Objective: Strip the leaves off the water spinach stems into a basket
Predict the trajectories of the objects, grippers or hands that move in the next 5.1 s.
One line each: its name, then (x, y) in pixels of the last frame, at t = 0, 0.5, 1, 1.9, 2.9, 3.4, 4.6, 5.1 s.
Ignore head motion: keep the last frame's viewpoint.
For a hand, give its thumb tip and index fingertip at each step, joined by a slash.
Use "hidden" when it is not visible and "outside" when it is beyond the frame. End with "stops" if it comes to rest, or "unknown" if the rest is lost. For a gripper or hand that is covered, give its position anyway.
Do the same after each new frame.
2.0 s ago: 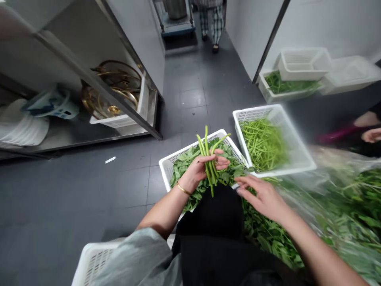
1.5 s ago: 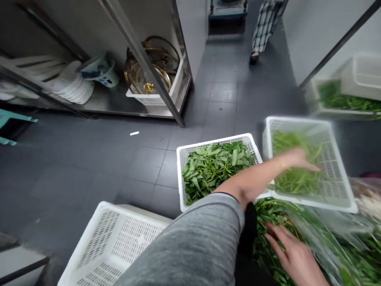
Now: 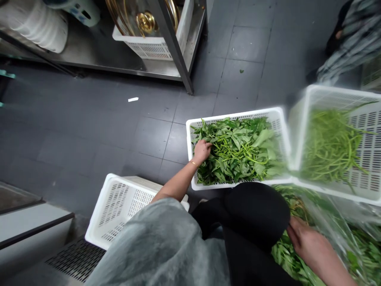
bunch of leafy water spinach: hidden hidden hidden hidden hidden hidden (280, 220) (281, 211)
left hand: (210, 147)/(212, 147) (212, 149)/(211, 145) (203, 156)/(203, 154) (203, 151)/(203, 151) (199, 155)/(197, 156) (209, 152)/(208, 150) (239, 160)/(243, 150) (247, 154)/(247, 153)
right hand: (287, 225)/(283, 224) (288, 226)/(284, 228) (289, 227)/(283, 226) (288, 226)/(281, 222) (281, 237)/(277, 231) (288, 246)/(282, 239) (282, 253)/(278, 247) (270, 184)/(272, 188)

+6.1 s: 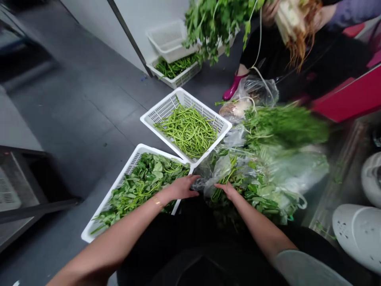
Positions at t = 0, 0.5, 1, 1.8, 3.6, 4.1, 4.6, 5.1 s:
bunch of leafy water spinach: (231, 181) (243, 202) (237, 211) (237, 263) (233, 257) (226, 238) (213, 242) (221, 239)
clear plastic vegetable bag: (250, 173) (265, 195) outside stops
right hand: (214, 185)/(214, 181) (241, 200)/(239, 194) (218, 225)/(217, 208) (238, 246)/(237, 238) (232, 244)/(222, 227) (305, 230)/(290, 220) (214, 257)/(218, 205) (230, 252)/(218, 228)

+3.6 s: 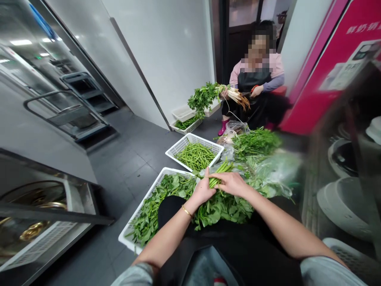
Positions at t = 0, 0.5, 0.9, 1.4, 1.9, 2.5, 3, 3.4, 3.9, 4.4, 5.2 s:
bunch of leafy water spinach: (219, 197) (215, 189) (207, 187) (212, 190) (216, 194) (215, 196) (213, 190) (213, 191) (211, 194) stops
right hand: (215, 185)/(209, 176) (244, 166)/(242, 169) (206, 190)/(207, 170) (219, 200)/(211, 188) (238, 175)/(236, 177) (230, 185)/(233, 187) (229, 171)/(228, 175) (222, 177)/(224, 177) (217, 177)/(220, 178) (246, 161)/(246, 170) (225, 188)/(231, 185)

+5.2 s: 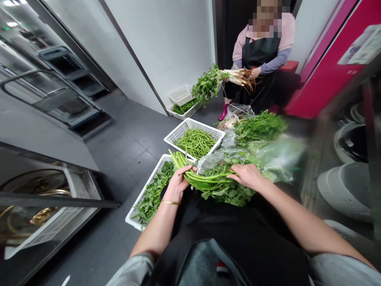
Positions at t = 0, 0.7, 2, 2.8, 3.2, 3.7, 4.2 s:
bunch of leafy water spinach: (211, 181) (211, 183) (216, 179) (210, 179) (208, 183) (213, 177) (204, 184)
left hand: (193, 167)/(192, 168) (194, 163)/(193, 168) (188, 162)/(188, 168) (192, 164)/(191, 168) (194, 166)/(193, 171) (184, 165)/(188, 167) (189, 169)/(191, 173)
right hand: (228, 175)/(234, 173) (227, 171)/(223, 163) (261, 144)/(256, 153) (231, 164)/(237, 167) (209, 179)/(210, 181) (255, 158)/(259, 159) (229, 171)/(229, 174)

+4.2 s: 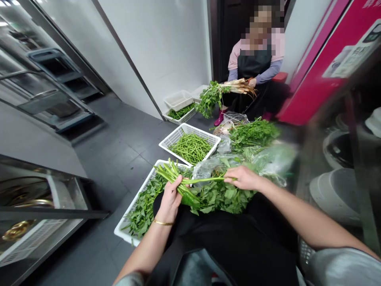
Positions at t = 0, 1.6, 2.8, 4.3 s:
bunch of leafy water spinach: (199, 192) (201, 187) (196, 166) (205, 190)
left hand: (185, 177)/(187, 180) (193, 168)/(192, 168) (187, 166)/(187, 169) (187, 162)/(187, 164)
right hand: (224, 178)/(225, 181) (190, 185)/(194, 177) (201, 152)/(207, 153) (211, 194)/(204, 179)

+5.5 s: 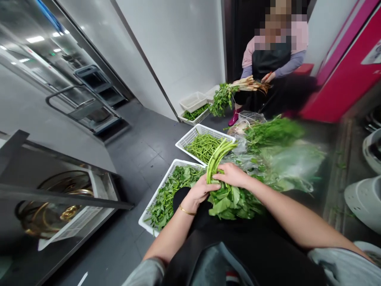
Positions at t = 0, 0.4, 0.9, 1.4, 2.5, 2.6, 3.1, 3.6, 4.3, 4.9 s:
bunch of leafy water spinach: (223, 187) (224, 184) (216, 187) (217, 185) (212, 190) (214, 191) (214, 190) (214, 191) (210, 192) (186, 200)
left hand: (222, 188)/(221, 174) (216, 172)/(214, 168) (204, 167)/(204, 170) (199, 167)/(199, 160) (193, 162)/(193, 167) (194, 164)/(194, 168) (206, 169)/(202, 171) (207, 172)/(205, 175) (203, 172)/(202, 177) (165, 192)/(165, 197)
right hand: (214, 175)/(215, 177) (224, 167)/(227, 174) (226, 188)/(224, 184) (220, 189)/(221, 189) (228, 179)/(227, 180) (227, 175)/(227, 179) (234, 172)/(241, 172) (227, 177)/(224, 172) (219, 181)/(219, 179) (230, 164)/(227, 157)

